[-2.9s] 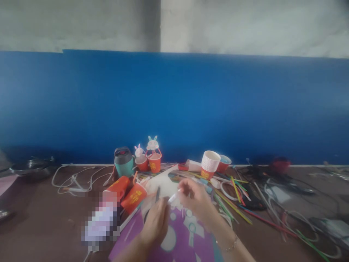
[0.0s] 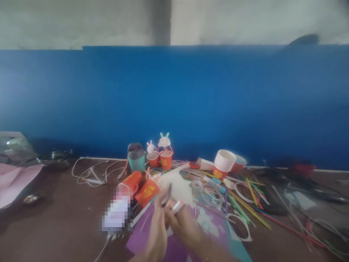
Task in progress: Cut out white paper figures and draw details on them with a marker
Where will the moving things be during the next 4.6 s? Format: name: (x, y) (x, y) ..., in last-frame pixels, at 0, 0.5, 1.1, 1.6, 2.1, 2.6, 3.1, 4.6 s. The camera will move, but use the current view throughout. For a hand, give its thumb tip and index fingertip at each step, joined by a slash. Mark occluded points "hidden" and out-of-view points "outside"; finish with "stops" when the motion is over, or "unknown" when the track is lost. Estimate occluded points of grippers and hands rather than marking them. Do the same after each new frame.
white marker with orange-red ends: (176, 208) (176, 214) (177, 221) (183, 229) (179, 215) outside stops
white marker with green ends: (140, 215) (137, 219) (184, 202) (192, 209) (193, 204) (194, 200) (195, 198) (212, 205)
right hand: (167, 203)/(163, 213) (143, 214)/(138, 220) (180, 202)/(184, 205) (182, 202)/(189, 210) unknown

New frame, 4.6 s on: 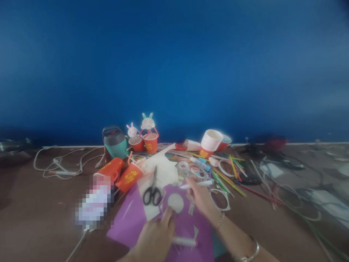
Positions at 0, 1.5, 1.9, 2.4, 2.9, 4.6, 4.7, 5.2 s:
white marker with orange-red ends: (184, 241) (184, 241) (183, 238) (149, 200) (159, 215) (141, 185) (141, 187) (137, 199)
white marker with green ends: (196, 185) (185, 196) (191, 188) (184, 198) (182, 215) hidden hidden hidden
black-handled scissors: (153, 188) (153, 188) (153, 188) (153, 188) (153, 188) (158, 182) (162, 184) (185, 177)
left hand: (164, 228)/(173, 220) (164, 229)/(173, 221) (165, 227)/(175, 219) (158, 194)/(161, 186) (163, 205)/(167, 194) (140, 192)/(139, 180) (137, 197)/(138, 181) (127, 208)/(142, 188)
right hand: (184, 180)/(190, 189) (177, 193)/(183, 197) (180, 183)/(186, 192) (175, 192)/(177, 201) (165, 216)/(169, 222) (160, 192)/(159, 191) (163, 189)/(164, 188) (188, 182)/(184, 175)

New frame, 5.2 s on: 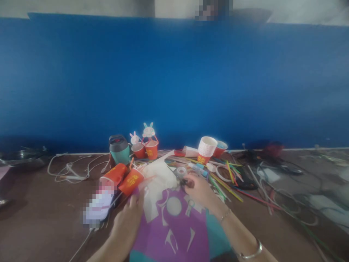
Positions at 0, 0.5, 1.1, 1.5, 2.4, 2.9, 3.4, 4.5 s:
white marker with orange-red ends: (137, 200) (132, 212) stops
left hand: (128, 211)/(143, 192) (154, 209)/(163, 198) (158, 209)/(164, 202) stops
right hand: (186, 187)/(182, 180) (186, 191)/(183, 183) (187, 193)/(184, 187) stops

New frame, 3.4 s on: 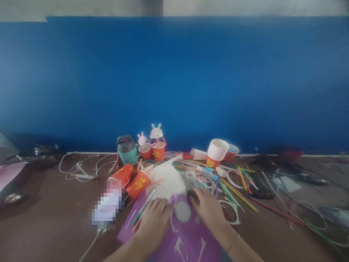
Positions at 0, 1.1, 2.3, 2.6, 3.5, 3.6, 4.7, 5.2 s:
black-handled scissors: (189, 190) (190, 191) (193, 191) (192, 194) (192, 193) (190, 195) (183, 200) (182, 201)
white paper circle: (182, 212) (182, 212) (182, 211) (182, 210) (172, 194) (171, 194) (170, 197) (170, 198)
left hand: (168, 214)/(173, 208) (167, 213)/(173, 209) (179, 225)/(183, 214) (179, 224)/(183, 213) (168, 196)/(164, 206) (168, 196)/(166, 203) (167, 198)/(164, 203) (167, 198)/(163, 204)
right hand: (194, 197)/(191, 191) (194, 197)/(190, 192) (195, 198)/(190, 190) (194, 206)/(189, 198) (183, 200)/(186, 192) (183, 204)/(183, 199) (181, 213)/(180, 213) (181, 213)/(180, 213)

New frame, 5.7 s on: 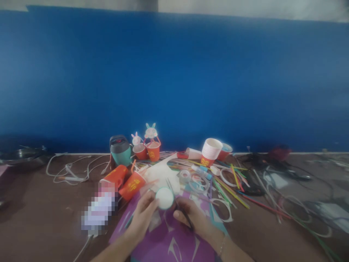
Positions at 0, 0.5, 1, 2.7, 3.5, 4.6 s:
black-handled scissors: (176, 200) (176, 200) (182, 197) (176, 200) (175, 202) (187, 195)
white paper circle: (164, 198) (164, 198) (170, 200) (162, 196) (164, 201) (169, 217)
left hand: (161, 199)/(157, 205) (160, 199)/(157, 204) (167, 203)/(164, 211) (163, 199)/(165, 194) (162, 201)/(165, 204) (167, 213)/(170, 208)
right hand: (175, 215)/(174, 215) (174, 215)/(175, 215) (175, 202)/(176, 206) (170, 213)/(173, 213) (169, 217)/(173, 218) (190, 204)/(187, 196)

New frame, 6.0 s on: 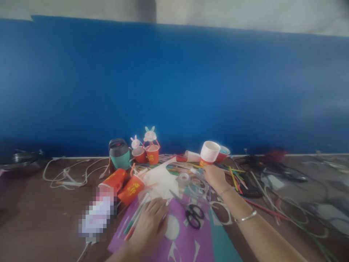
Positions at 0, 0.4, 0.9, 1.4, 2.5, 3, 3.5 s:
small glue stick with blue cap: (202, 171) (201, 170) (177, 192) (184, 189) (181, 192) (178, 196) (178, 197)
right hand: (206, 170)/(205, 173) (205, 171)/(203, 171) (179, 191)/(179, 193) (185, 191)/(185, 190) (180, 195)/(179, 190) (178, 203)/(177, 198) (180, 203)/(177, 196)

